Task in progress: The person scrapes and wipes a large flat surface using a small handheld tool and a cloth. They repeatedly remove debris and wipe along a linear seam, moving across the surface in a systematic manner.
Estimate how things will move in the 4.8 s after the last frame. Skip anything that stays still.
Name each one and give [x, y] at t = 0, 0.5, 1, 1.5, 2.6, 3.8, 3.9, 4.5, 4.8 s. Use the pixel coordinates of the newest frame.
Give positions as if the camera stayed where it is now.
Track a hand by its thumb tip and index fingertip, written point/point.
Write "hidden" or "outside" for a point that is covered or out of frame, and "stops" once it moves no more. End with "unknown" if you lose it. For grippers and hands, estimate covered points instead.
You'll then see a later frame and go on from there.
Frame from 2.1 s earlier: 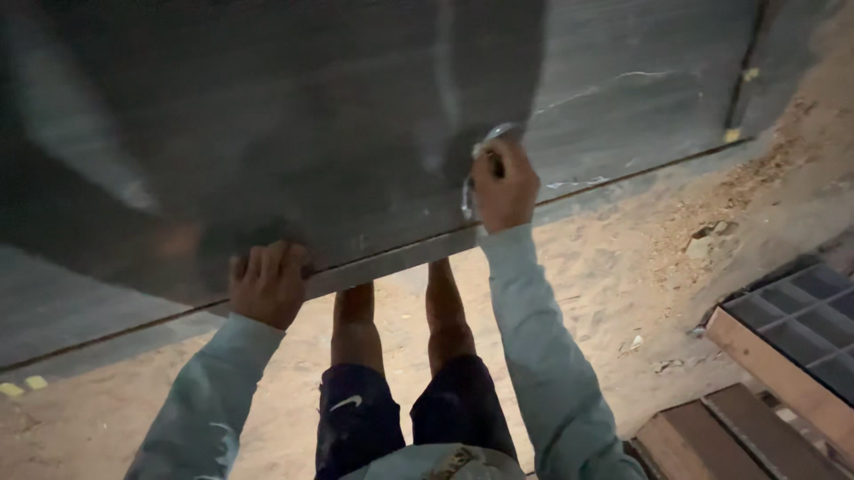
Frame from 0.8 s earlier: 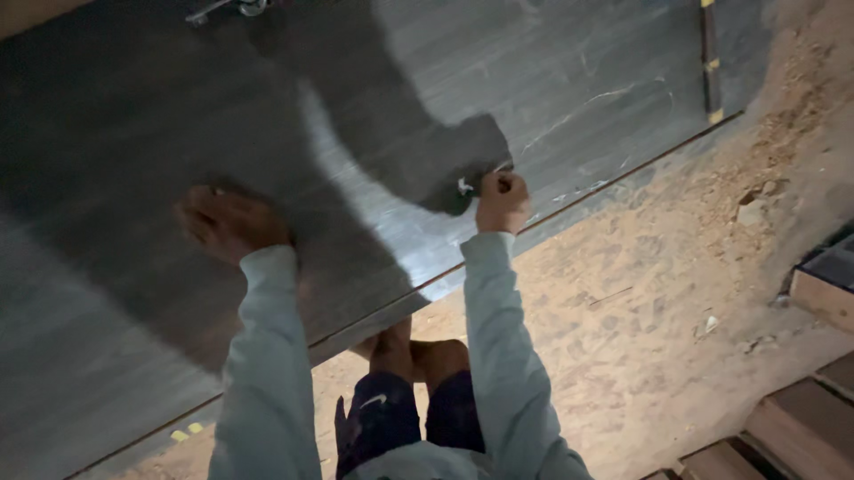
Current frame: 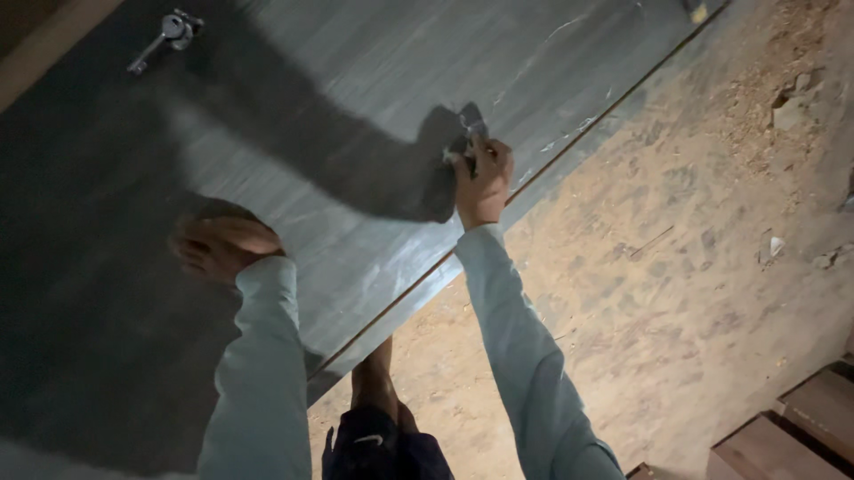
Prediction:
crumpled clear plastic film: [456, 155] [467, 196] [472, 164] [475, 128] [461, 190] [478, 203] [476, 206] [475, 197] [470, 197]
left hand: [206, 225]/[181, 233] [217, 220]/[196, 222] [226, 221]/[191, 219] [220, 221]/[193, 220] [216, 221]/[198, 218] [216, 223]/[195, 215] [217, 222]/[195, 215] [218, 226]/[191, 221] [216, 224]/[198, 218]
right hand: [463, 151]/[478, 131] [419, 169]/[413, 161] [478, 156]/[476, 153] [464, 132]/[470, 135] [465, 137]/[461, 127] [475, 197]/[476, 195] [473, 195]/[476, 197] [471, 198]/[476, 193] [477, 210]/[478, 207]

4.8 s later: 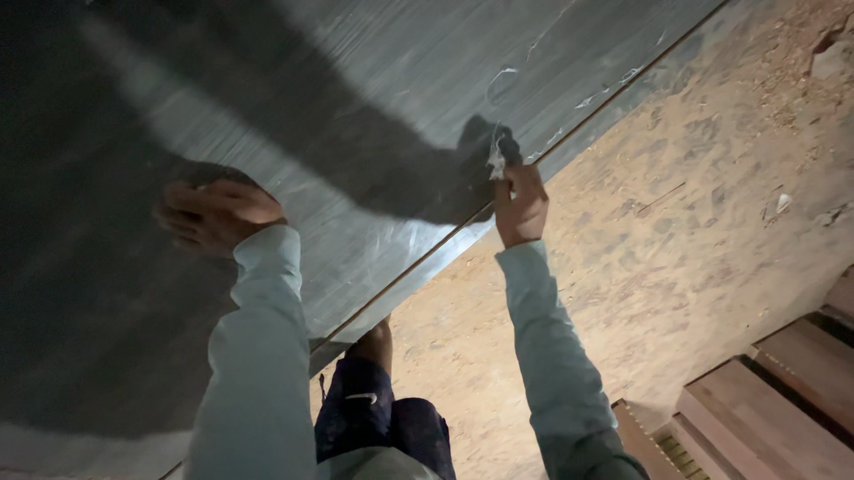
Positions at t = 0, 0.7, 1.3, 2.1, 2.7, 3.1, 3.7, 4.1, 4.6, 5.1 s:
crumpled clear plastic film: [498, 163] [498, 177] [477, 167] [499, 153] [512, 151] [474, 165] [474, 157] [465, 160] stops
left hand: [207, 190]/[185, 184] [207, 189]/[182, 182] [199, 189]/[150, 192] [208, 187]/[178, 188] [188, 190]/[142, 195] [196, 185]/[145, 193] [209, 194]/[186, 183] [211, 186]/[179, 182] stops
right hand: [504, 177]/[506, 174] [499, 184]/[506, 173] [474, 194]/[476, 188] [493, 152]/[498, 153] [492, 146]/[518, 137] [495, 139]/[499, 142] [497, 135]/[520, 124] [500, 124]/[500, 128] [484, 131]/[498, 133] [486, 118]/[495, 124]

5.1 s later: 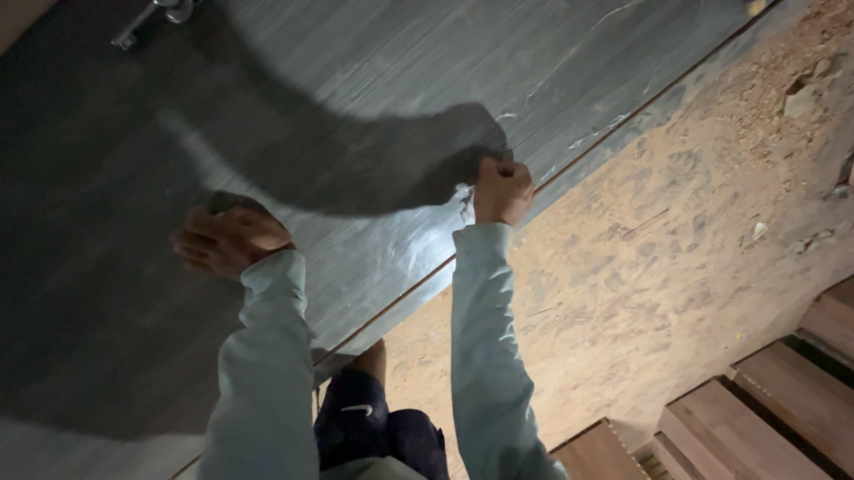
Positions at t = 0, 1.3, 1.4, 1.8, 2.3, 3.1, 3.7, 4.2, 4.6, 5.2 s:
crumpled clear plastic film: [466, 199] [469, 195] [463, 216] [482, 208] [476, 204] [483, 220] [473, 241] [460, 230] stops
left hand: [225, 215]/[198, 208] [229, 212]/[180, 223] [223, 213]/[175, 222] [231, 215]/[196, 213] [236, 222]/[206, 213] [228, 214]/[199, 208] [226, 215]/[202, 211] [232, 210]/[191, 212] [225, 216]/[198, 212] [232, 203]/[186, 210]
right hand: [492, 159]/[499, 164] [485, 187]/[481, 184] [454, 221]/[452, 219] [475, 220]/[504, 203] [472, 207]/[476, 208] [484, 225]/[487, 216] [485, 250]/[487, 242] [466, 235]/[470, 230] [469, 217]/[466, 219] [450, 235]/[457, 244]

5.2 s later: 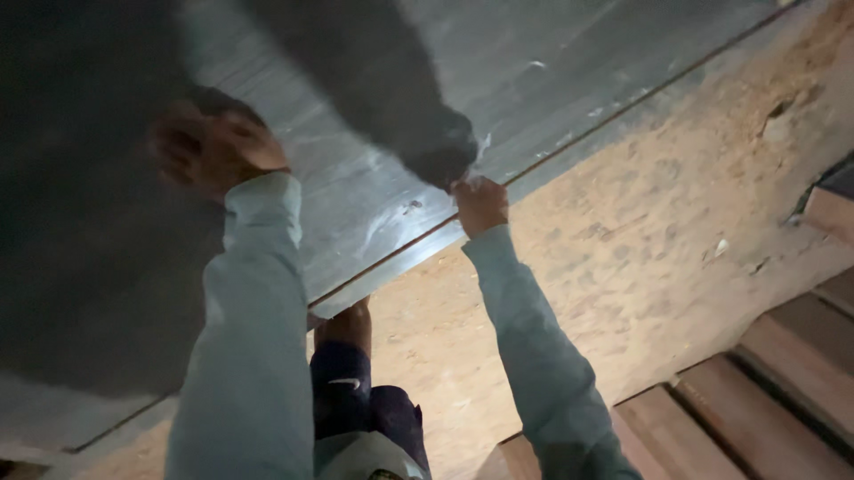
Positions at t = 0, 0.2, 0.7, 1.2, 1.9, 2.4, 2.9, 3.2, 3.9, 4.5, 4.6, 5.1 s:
crumpled clear plastic film: [467, 181] [459, 188] [533, 62] [485, 153] [588, 50] [489, 143] [491, 135] [461, 89] [560, 225] [539, 289] hidden hidden
left hand: [220, 104]/[162, 101] [225, 111]/[185, 102] [211, 111]/[171, 100] [216, 116]/[184, 102] [218, 116]/[171, 98] [223, 111]/[185, 98] [215, 121]/[181, 101] [221, 114]/[177, 112] [212, 112]/[148, 105] [172, 106]/[126, 93] [179, 107]/[143, 90] [207, 109]/[185, 98]
right hand: [456, 182]/[462, 195] [457, 178]/[459, 191] [501, 75]/[511, 94] [472, 167]/[456, 157] [549, 75]/[538, 63] [479, 152]/[493, 140] [479, 133]/[491, 139] [451, 88]/[446, 93] [556, 228]/[567, 227] [549, 279]/[546, 282] [516, 293]/[520, 296] [506, 231]/[528, 216]

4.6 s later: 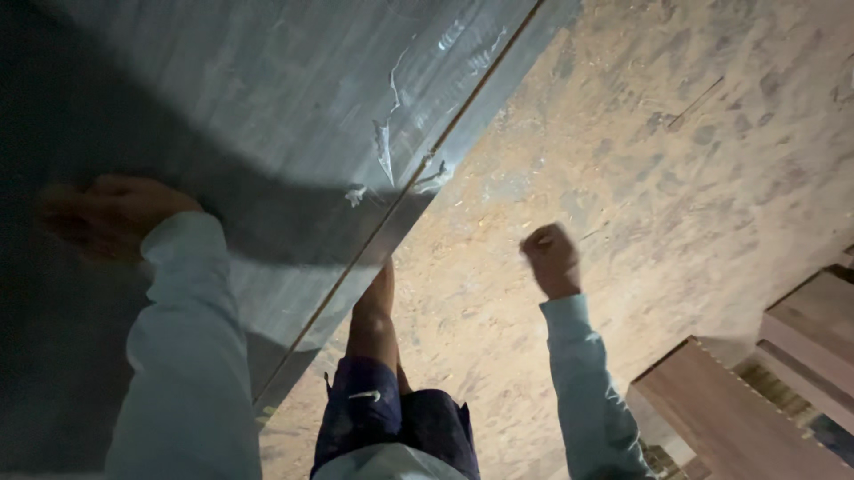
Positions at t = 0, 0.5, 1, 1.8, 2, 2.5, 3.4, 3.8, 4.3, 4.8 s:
thin clear plastic film strip: [383, 147] [383, 147] [382, 150] [381, 155] [381, 148] [373, 137] [357, 164] [336, 151] [346, 134] [357, 141]
left hand: [90, 192]/[51, 191] [86, 188]/[57, 187] [111, 182]/[62, 195] [79, 190]/[44, 187] [89, 192]/[68, 187] [95, 194]/[76, 191] [74, 191]/[54, 187] [90, 194]/[67, 190] [95, 194]/[60, 191] [105, 192]/[68, 189]
right hand: [525, 244]/[531, 245] [467, 183]/[485, 155] [357, 106]/[387, 39] [370, 161]/[380, 160] [374, 158]/[379, 162] [361, 154]/[354, 151] [360, 172]/[361, 176] [346, 143]/[354, 150] [382, 175]/[371, 96] [365, 135]/[354, 128]

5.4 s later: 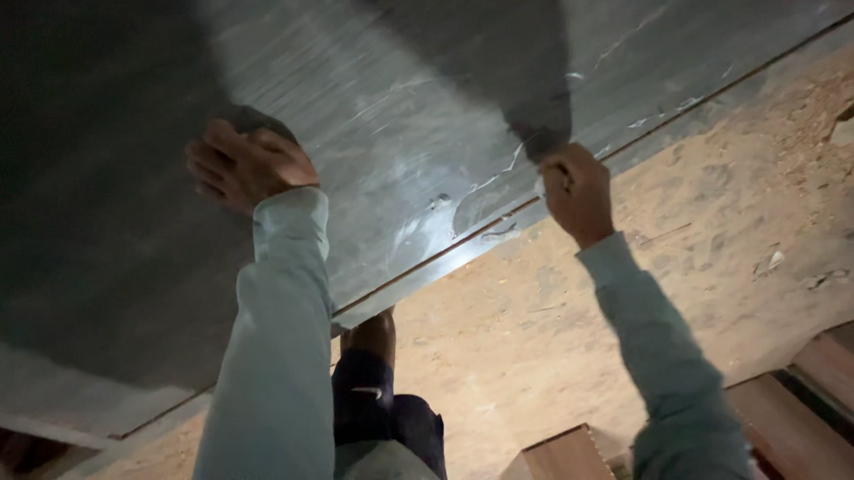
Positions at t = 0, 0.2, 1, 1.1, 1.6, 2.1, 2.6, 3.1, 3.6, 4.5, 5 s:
thin clear plastic film strip: [542, 184] [525, 168] [519, 159] [519, 157] [515, 151] [518, 152] [521, 147] [457, 204] [519, 162] [513, 166] [422, 196]
right hand: [556, 163]/[552, 166] [518, 167]/[532, 158] [441, 134]/[441, 131] [374, 138]/[376, 138] [512, 158]/[520, 152] [513, 151]/[522, 152] [514, 146]/[522, 150] [445, 179]/[461, 176] [511, 164]/[519, 162] [505, 165]/[513, 165] [420, 190]/[431, 184]

